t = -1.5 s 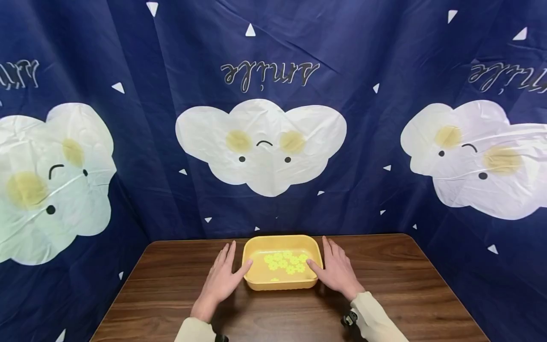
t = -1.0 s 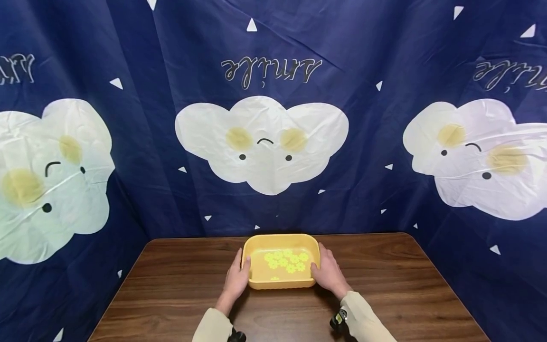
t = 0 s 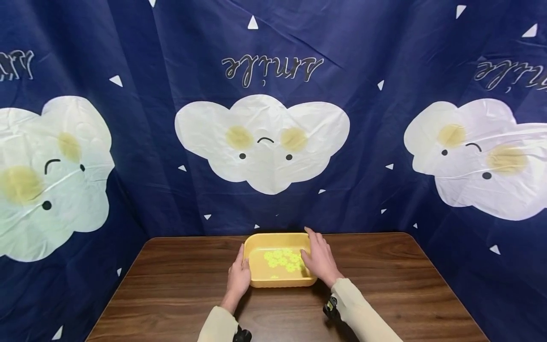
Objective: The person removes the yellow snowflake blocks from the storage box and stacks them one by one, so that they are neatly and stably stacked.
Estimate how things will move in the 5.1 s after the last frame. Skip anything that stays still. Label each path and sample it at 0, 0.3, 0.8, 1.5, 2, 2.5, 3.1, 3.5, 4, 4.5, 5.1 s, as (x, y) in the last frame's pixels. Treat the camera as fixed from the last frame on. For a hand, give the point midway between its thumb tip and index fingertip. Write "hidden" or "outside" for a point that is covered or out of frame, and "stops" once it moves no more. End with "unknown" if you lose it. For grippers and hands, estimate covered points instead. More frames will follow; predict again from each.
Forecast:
yellow snowflake block: (295, 257) (295, 257) (294, 257) (293, 256) (292, 255) (293, 257) (334, 251) (340, 265) stops
right hand: (296, 241) (287, 243) (286, 255) (285, 259) (286, 259) (288, 257) (330, 250) (336, 265) (337, 268) stops

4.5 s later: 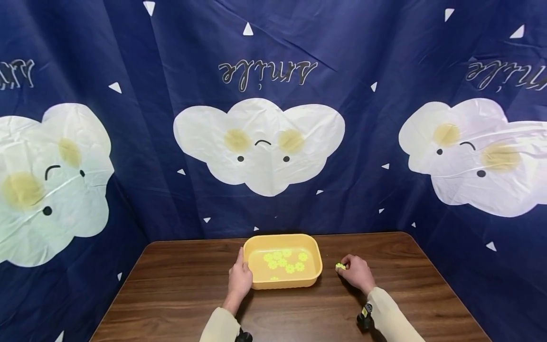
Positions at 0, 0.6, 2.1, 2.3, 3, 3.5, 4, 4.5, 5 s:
yellow snowflake block: (290, 269) (290, 269) (290, 269) (290, 269) (289, 268) (289, 266) (289, 265) (290, 263) (299, 252)
right hand: (334, 269) (334, 269) (279, 257) (279, 266) (280, 270) (280, 269) (280, 269) (281, 264) (290, 248)

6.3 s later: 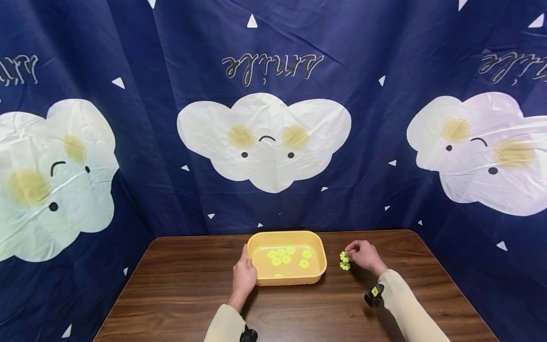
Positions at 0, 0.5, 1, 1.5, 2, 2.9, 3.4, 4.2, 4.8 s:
right hand: (340, 255) (342, 263) (342, 263) (341, 264) (340, 263) (303, 236) (280, 251) (282, 262) (281, 264)

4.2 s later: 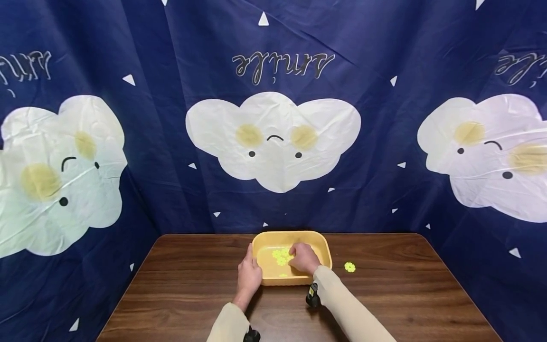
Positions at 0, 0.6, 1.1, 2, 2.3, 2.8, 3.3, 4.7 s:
yellow snowflake block: (291, 259) (291, 259) (294, 258) (321, 242) (333, 241) (347, 253) (350, 265) (350, 266)
right hand: (287, 263) (286, 264) (288, 261) (315, 241) (328, 240) (341, 252) (345, 264) (346, 266)

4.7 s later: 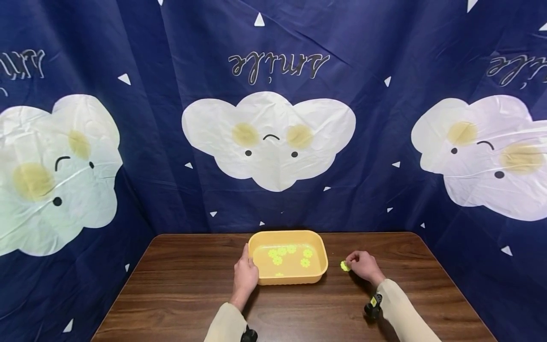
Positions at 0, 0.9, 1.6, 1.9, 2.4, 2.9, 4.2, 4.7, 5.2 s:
yellow snowflake block: (278, 260) (278, 260) (278, 260) (278, 260) (278, 259) (278, 260) (308, 236) (332, 240) (343, 257)
right hand: (342, 265) (335, 252) (283, 240) (271, 252) (272, 264) (274, 265) (303, 235) (328, 240) (339, 256)

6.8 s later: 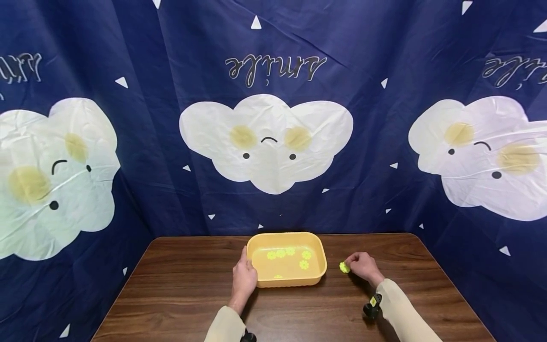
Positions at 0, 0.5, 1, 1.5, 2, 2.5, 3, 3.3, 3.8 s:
yellow snowflake block: (272, 255) (272, 255) (272, 255) (272, 255) (271, 256) (271, 255) (274, 256) (278, 252) (303, 235)
right hand: (341, 266) (341, 261) (301, 235) (266, 256) (264, 259) (265, 259) (269, 256) (272, 249) (297, 234)

